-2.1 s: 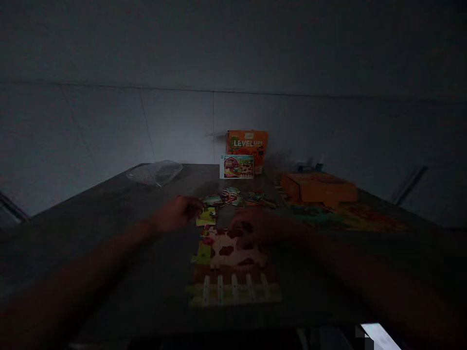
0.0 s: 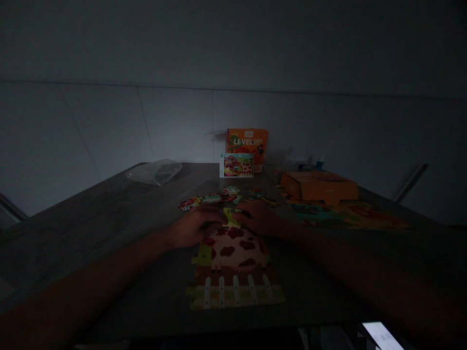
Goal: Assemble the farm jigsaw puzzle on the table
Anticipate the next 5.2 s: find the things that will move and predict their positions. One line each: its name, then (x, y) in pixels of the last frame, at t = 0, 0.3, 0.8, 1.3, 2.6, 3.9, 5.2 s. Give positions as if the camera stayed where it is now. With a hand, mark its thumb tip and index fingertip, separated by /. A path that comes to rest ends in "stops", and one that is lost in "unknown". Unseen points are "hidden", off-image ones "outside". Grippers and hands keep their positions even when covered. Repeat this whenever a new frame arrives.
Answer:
left hand: (221, 225)/(228, 228) (221, 227)/(228, 231) (217, 231)/(230, 234) (210, 224)/(225, 229) (210, 227)/(225, 233) (208, 225)/(222, 232) (207, 224)/(223, 233)
right hand: (234, 216)/(241, 220) (234, 217)/(228, 212) (236, 216)/(226, 212) (235, 218)/(228, 215) (233, 219)/(229, 217) (234, 219)/(227, 216) (235, 222)/(231, 226)

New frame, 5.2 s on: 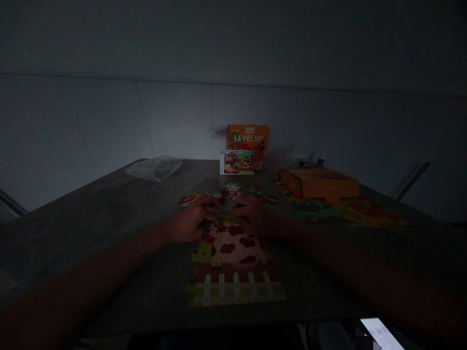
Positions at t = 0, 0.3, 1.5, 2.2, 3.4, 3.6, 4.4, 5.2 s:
left hand: (207, 221)/(223, 230) (206, 222)/(223, 230) (205, 222)/(217, 230) (203, 219)/(218, 229) (207, 210)/(212, 206) (205, 213)/(207, 206) (209, 212)/(200, 206) (204, 217)/(201, 205)
right hand: (235, 218)/(231, 223) (243, 220)/(231, 227) (247, 218)/(243, 226) (254, 219)/(250, 228) (248, 210)/(246, 204) stops

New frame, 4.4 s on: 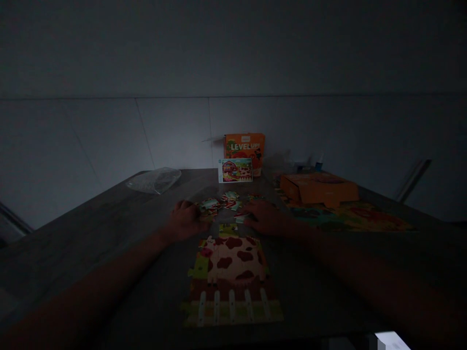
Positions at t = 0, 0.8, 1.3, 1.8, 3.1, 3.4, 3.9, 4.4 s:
yellow and pink puzzle piece: (205, 219) (204, 221) (205, 221) (206, 221) (208, 219) (210, 217) (189, 201) (176, 197)
left hand: (207, 224)/(199, 217) (202, 229)/(200, 217) (201, 230)/(196, 218) (202, 230)/(197, 220) (205, 233)/(200, 216) (204, 222)/(200, 216) (182, 201)/(184, 196) (171, 198)/(170, 194)

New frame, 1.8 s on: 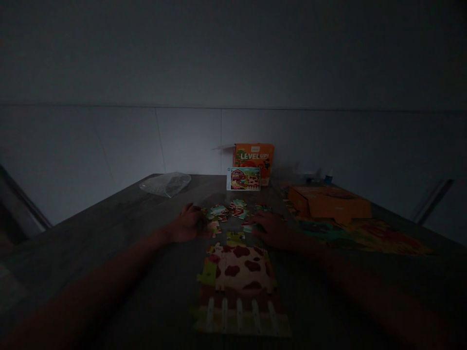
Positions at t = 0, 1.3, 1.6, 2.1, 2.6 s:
yellow and pink puzzle piece: (214, 227) (216, 226) (218, 224) (198, 206) (186, 201)
left hand: (209, 236)/(205, 226) (213, 240)/(209, 222) (212, 229)/(209, 222) (192, 206)/(193, 201) (182, 203)/(181, 198)

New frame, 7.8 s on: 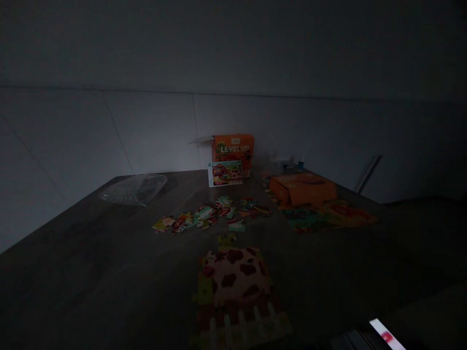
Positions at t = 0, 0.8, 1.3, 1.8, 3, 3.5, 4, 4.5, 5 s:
pale blue puzzle piece: (204, 213) (204, 213) (204, 213) (205, 212) (191, 211) (183, 214) hidden hidden hidden

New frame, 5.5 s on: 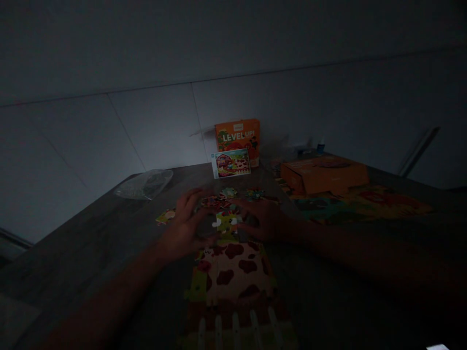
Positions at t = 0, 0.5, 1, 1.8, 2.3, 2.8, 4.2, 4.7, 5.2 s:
green and white puzzle piece: (226, 223) (232, 225) (239, 221) (238, 227) (237, 226) (236, 226) (242, 231) stops
left hand: (216, 230)/(216, 213) (222, 248)/(225, 214) (223, 285)/(236, 219) (222, 241)/(233, 234) (220, 241)/(232, 237) (220, 240)/(226, 237) (226, 256)/(242, 240) stops
right hand: (239, 226)/(229, 202) (243, 220)/(238, 220) (248, 214)/(248, 218) (242, 222)/(237, 220) (244, 220)/(238, 220) (244, 219)/(238, 220) (247, 223)/(255, 227) (247, 224)/(251, 227) (248, 227)/(247, 226)

